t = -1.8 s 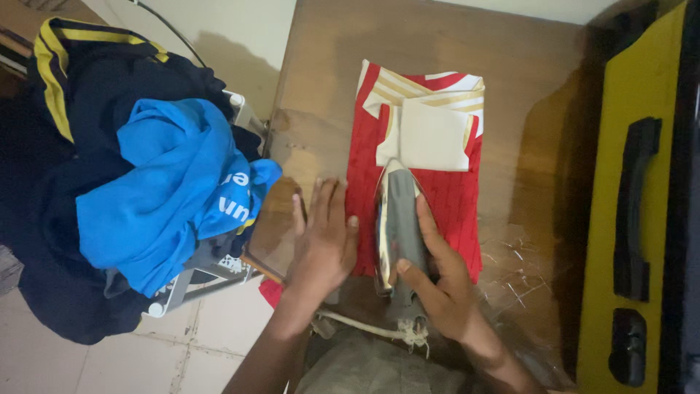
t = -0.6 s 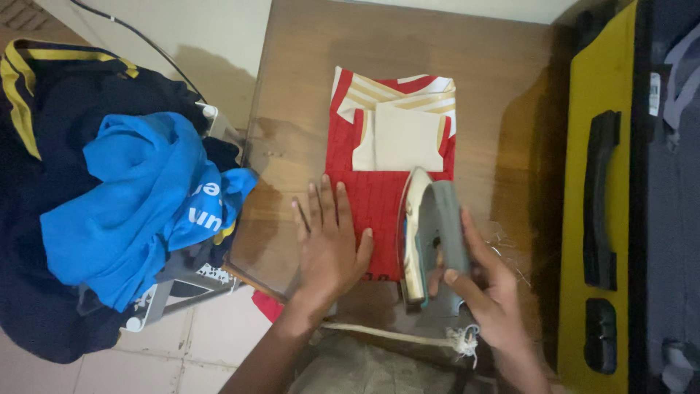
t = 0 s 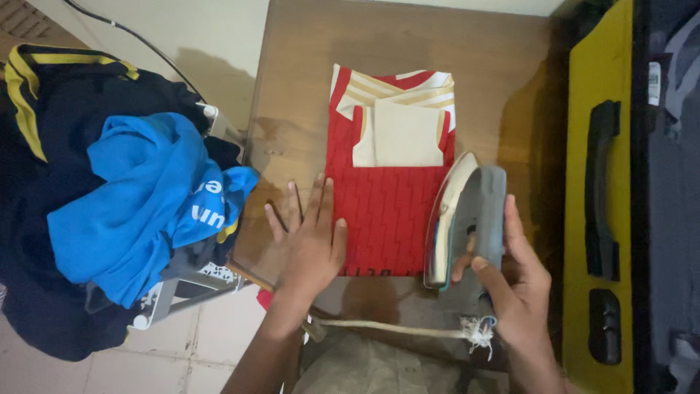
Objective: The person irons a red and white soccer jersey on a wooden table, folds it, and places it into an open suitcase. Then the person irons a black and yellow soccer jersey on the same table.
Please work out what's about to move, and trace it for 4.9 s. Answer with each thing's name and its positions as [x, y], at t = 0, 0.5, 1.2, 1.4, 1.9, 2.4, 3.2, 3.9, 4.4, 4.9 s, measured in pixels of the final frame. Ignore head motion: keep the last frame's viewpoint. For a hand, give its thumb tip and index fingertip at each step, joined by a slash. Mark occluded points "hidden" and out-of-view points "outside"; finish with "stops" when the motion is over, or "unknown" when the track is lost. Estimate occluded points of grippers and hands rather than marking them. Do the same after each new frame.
grey clothes iron: [465, 232] [387, 241] [447, 233] [436, 229] [355, 242] [348, 251] [349, 240] [360, 240] [367, 249] [377, 238]
left hand: [341, 223]/[325, 182] [333, 225]/[323, 184] [335, 227]/[318, 188] [330, 229]/[315, 192] [326, 265]/[297, 212] [324, 279]/[299, 215] [325, 279]/[302, 215] [324, 288]/[325, 223] [326, 250]/[320, 219] [333, 242]/[321, 212]
right hand: [479, 263]/[508, 200] [399, 273]/[403, 207] [466, 260]/[486, 198] [447, 261]/[466, 202] [367, 268]/[365, 204] [358, 280]/[360, 211] [355, 266]/[366, 198] [363, 262]/[373, 196] [376, 282]/[386, 213] [381, 269]/[396, 201]

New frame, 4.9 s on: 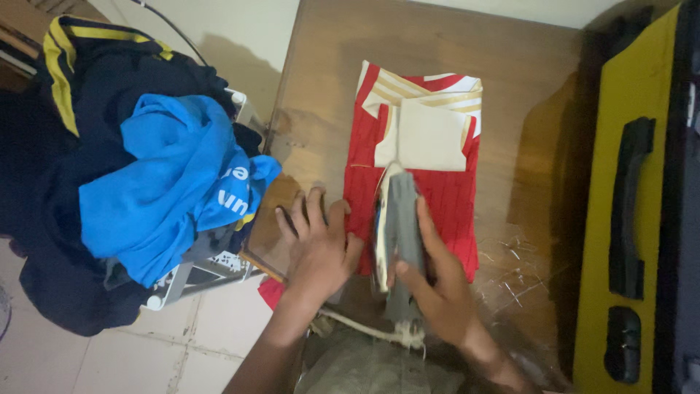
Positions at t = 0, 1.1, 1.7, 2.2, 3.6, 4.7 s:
grey clothes iron: [400, 235] [454, 236] [469, 239] [478, 232] [274, 101] [266, 127]
left hand: [352, 236]/[342, 206] [390, 213]/[379, 169] [404, 221]/[399, 177] [403, 222]/[399, 179] [281, 237]/[276, 225] [288, 232]/[281, 215]
right hand: [402, 266]/[421, 198] [448, 268]/[469, 208] [471, 264]/[495, 206] [481, 245]/[499, 184] [294, 166]/[306, 122] [289, 192]/[287, 160]

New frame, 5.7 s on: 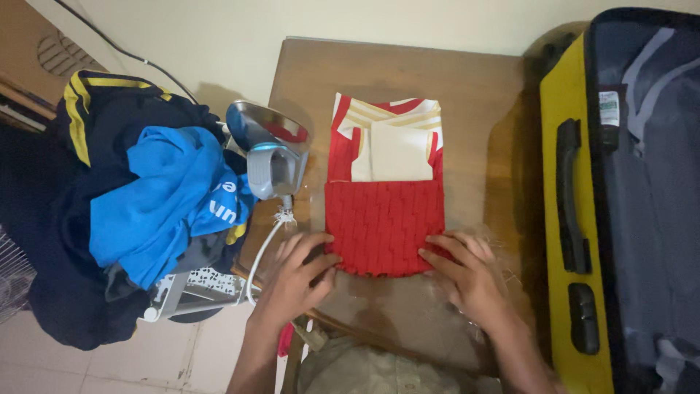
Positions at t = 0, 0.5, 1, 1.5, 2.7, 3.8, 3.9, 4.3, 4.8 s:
red and white soccer jersey: [385, 186] [393, 231] [397, 234] [398, 221] [393, 200] stops
left hand: [332, 275]/[335, 260] [337, 286]/[342, 277] [353, 265]/[341, 227] [360, 237]/[338, 189] [350, 221]/[337, 185] [371, 217]/[348, 174] [367, 218]/[343, 176] [322, 242]/[318, 229] [268, 254]/[268, 246]
right hand: [433, 278]/[425, 251] [452, 297]/[448, 281] [449, 276]/[464, 223] [453, 247]/[475, 199] [444, 217]/[464, 194] [404, 203]/[425, 166] [407, 202]/[424, 167] [382, 201]/[393, 162] [279, 216]/[284, 188]

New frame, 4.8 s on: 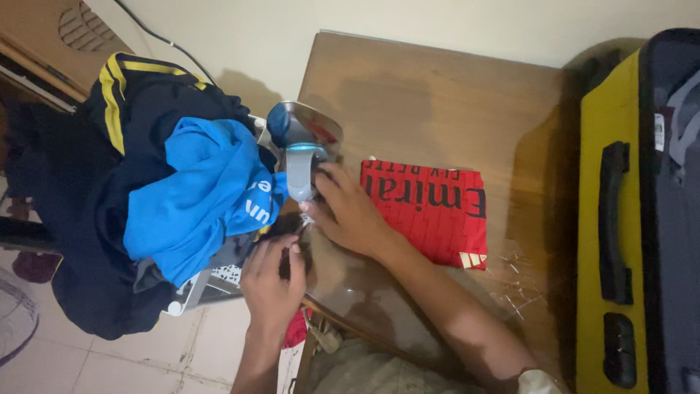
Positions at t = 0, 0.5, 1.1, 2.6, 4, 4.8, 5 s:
grey clothes iron: [304, 146] [326, 159] [391, 223] [408, 192] [458, 209] [490, 220] [502, 220]
left hand: [293, 248]/[293, 239] [279, 259]/[280, 256] [324, 230]/[325, 209] [359, 208]/[359, 169] [403, 206]/[400, 168] [423, 208]/[414, 167] [420, 208]/[415, 166]
right hand: [306, 210]/[313, 181] [338, 214]/[337, 194] [402, 218]/[388, 202] [416, 192]/[402, 173] [471, 210]/[457, 186] [508, 211]/[485, 205] [524, 210]/[502, 198]

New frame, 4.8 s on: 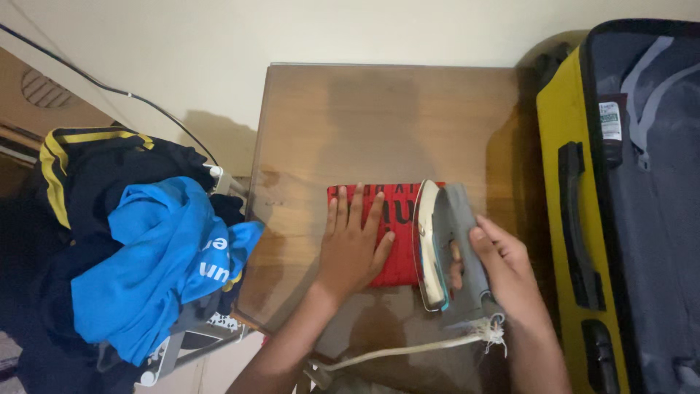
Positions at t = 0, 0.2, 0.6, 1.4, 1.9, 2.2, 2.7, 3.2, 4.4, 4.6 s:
grey clothes iron: [451, 250] [463, 246] [447, 251] [474, 253] [445, 250] [429, 253] [464, 235] [399, 244] [340, 231] [313, 190]
left hand: [392, 233]/[378, 192] [389, 234]/[378, 192] [389, 231]/[379, 190] [389, 231]/[376, 189] [355, 220]/[348, 188] [350, 225]/[331, 188] [350, 229]/[325, 189] [336, 233]/[320, 197] [290, 248]/[289, 229] [278, 251]/[285, 239]
right hand: [474, 231]/[453, 225] [489, 227]/[468, 215] [471, 234]/[450, 221] [504, 240]/[484, 221] [473, 242]/[451, 227] [451, 239]/[433, 224] [488, 215]/[469, 202] [413, 223]/[395, 213] [339, 220]/[330, 192] [319, 205]/[314, 167]

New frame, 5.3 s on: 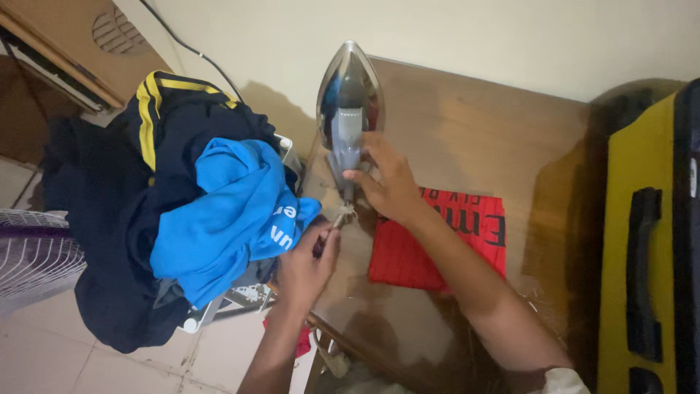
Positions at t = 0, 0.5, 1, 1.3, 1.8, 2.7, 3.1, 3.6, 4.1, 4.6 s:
grey clothes iron: [350, 115] [333, 141] [342, 139] stops
red and white soccer jersey: [443, 239] [443, 239] [443, 239] [443, 239] [457, 248] [457, 257] [474, 253] [531, 307] [682, 307] outside
left hand: [333, 233]/[330, 226] [321, 240]/[320, 226] [347, 253]/[345, 241] [392, 246]/[374, 219] [417, 231]/[399, 203] [423, 230]/[423, 205] [426, 230]/[413, 180] [468, 250]/[484, 204] [594, 252]/[604, 194] outside
right hand: [345, 173]/[354, 142] [327, 199]/[322, 176] [359, 205]/[361, 182] [457, 199]/[467, 182] [471, 230]/[503, 210] [494, 260]/[509, 251] [520, 251]/[559, 227] [561, 307]/[563, 272] outside outside

